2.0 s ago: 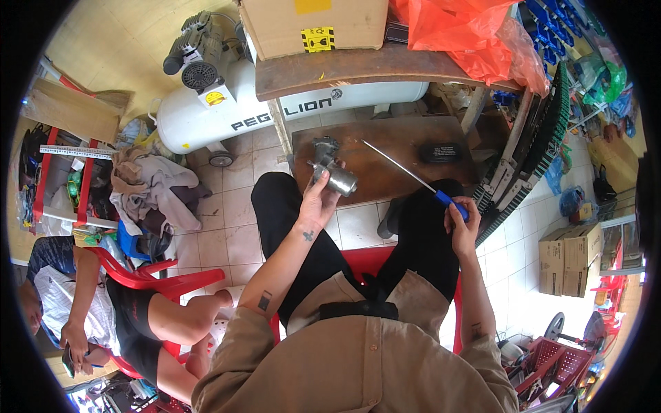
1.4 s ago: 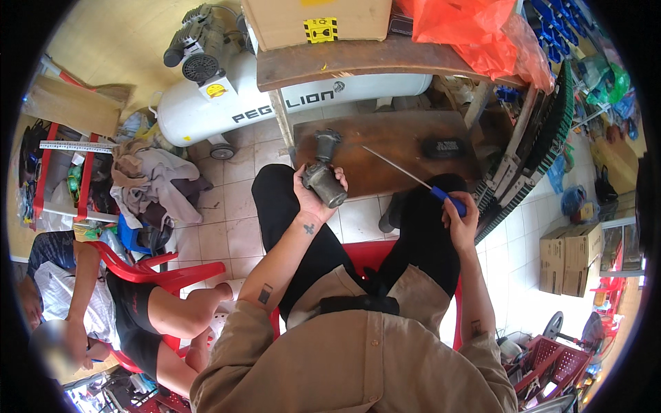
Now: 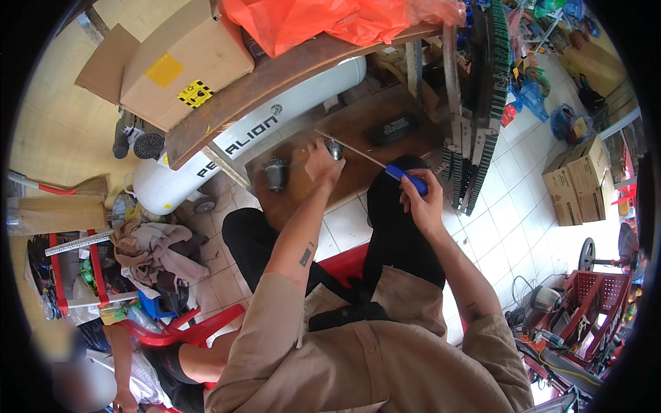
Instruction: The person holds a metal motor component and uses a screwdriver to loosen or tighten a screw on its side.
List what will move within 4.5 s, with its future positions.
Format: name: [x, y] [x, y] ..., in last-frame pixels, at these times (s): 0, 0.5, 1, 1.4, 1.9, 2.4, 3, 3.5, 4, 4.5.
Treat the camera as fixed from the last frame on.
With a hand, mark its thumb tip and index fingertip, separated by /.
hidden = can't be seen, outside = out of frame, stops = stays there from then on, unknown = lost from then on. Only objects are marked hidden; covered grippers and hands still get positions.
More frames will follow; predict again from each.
long screwdriver with blue handle: [378, 163] [378, 163] [378, 162] [375, 162] [371, 161] [376, 161] [379, 161] [376, 161] [377, 162] [354, 171]
left hand: [342, 159]/[323, 143] [343, 157]/[322, 143] [344, 161]/[323, 151] [338, 159]/[317, 152] [337, 165]/[318, 152] [343, 160]/[326, 141] [356, 154]/[329, 143] [294, 159]/[278, 153] [285, 169]/[270, 160] [258, 167]/[280, 158]

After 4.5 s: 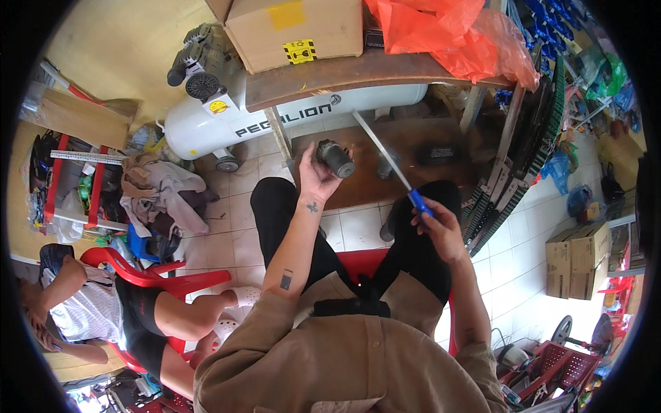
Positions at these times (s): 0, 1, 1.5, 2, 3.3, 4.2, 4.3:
long screwdriver with blue handle: [402, 178] [387, 186] [387, 186] [387, 189] [392, 225] stops
dark gray cylindrical metal motor: [335, 159] [328, 151] [328, 151] [327, 151] [330, 200] [332, 189] [331, 189]
left hand: [312, 143]/[332, 143] [301, 140]/[328, 138] [302, 140]/[330, 138] [311, 136]/[329, 137] [314, 183]/[331, 177] [317, 169]/[335, 169] [317, 169]/[336, 169]
right hand: [427, 210]/[420, 198] [410, 208]/[407, 203] [409, 208]/[407, 202] [408, 209]/[411, 200] [423, 241]/[418, 255] [410, 244]/[414, 236] [409, 244]/[414, 235]

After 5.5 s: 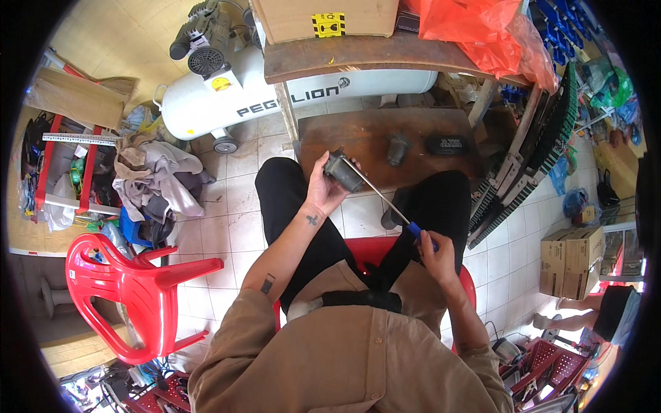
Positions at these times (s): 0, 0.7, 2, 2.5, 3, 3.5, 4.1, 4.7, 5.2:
right hand: [421, 233]/[418, 244] [422, 229]/[431, 212] [436, 228]/[429, 219] [428, 233]/[431, 217] [439, 224]/[428, 218] [432, 229]/[432, 215] [431, 228]/[435, 212] [434, 229]/[439, 211] [428, 231]/[440, 209]

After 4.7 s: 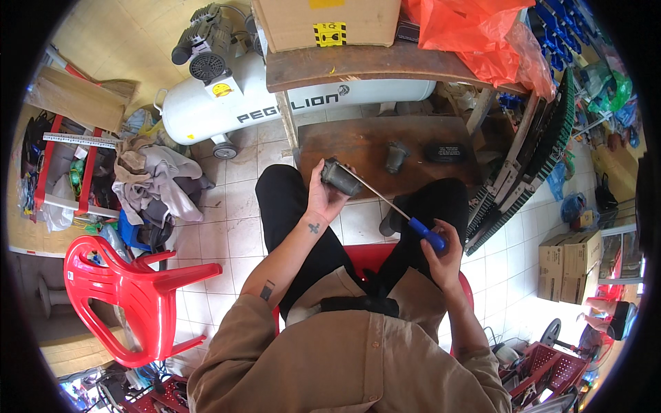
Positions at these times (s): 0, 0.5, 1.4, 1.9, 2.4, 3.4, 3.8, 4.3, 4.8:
long screwdriver with blue handle: [398, 210] [398, 209] [397, 211] [397, 211] [396, 209] [386, 193] stops
dark gray cylindrical metal motor: [340, 178] [340, 178] [340, 178] [340, 179] [338, 178] [319, 181] stops
left hand: [321, 160]/[337, 162] [322, 160]/[337, 162] [321, 160]/[337, 162] [321, 161]/[337, 162] [317, 160]/[335, 162] [294, 171]/[308, 163] [297, 170]/[309, 159] stops
right hand: [432, 236]/[437, 218] [426, 238]/[438, 216] [432, 233]/[436, 215] [432, 234]/[437, 217] [431, 232]/[430, 218] [428, 197]/[418, 194] [426, 206]/[420, 193] [429, 205]/[420, 196] [432, 203]/[421, 197]

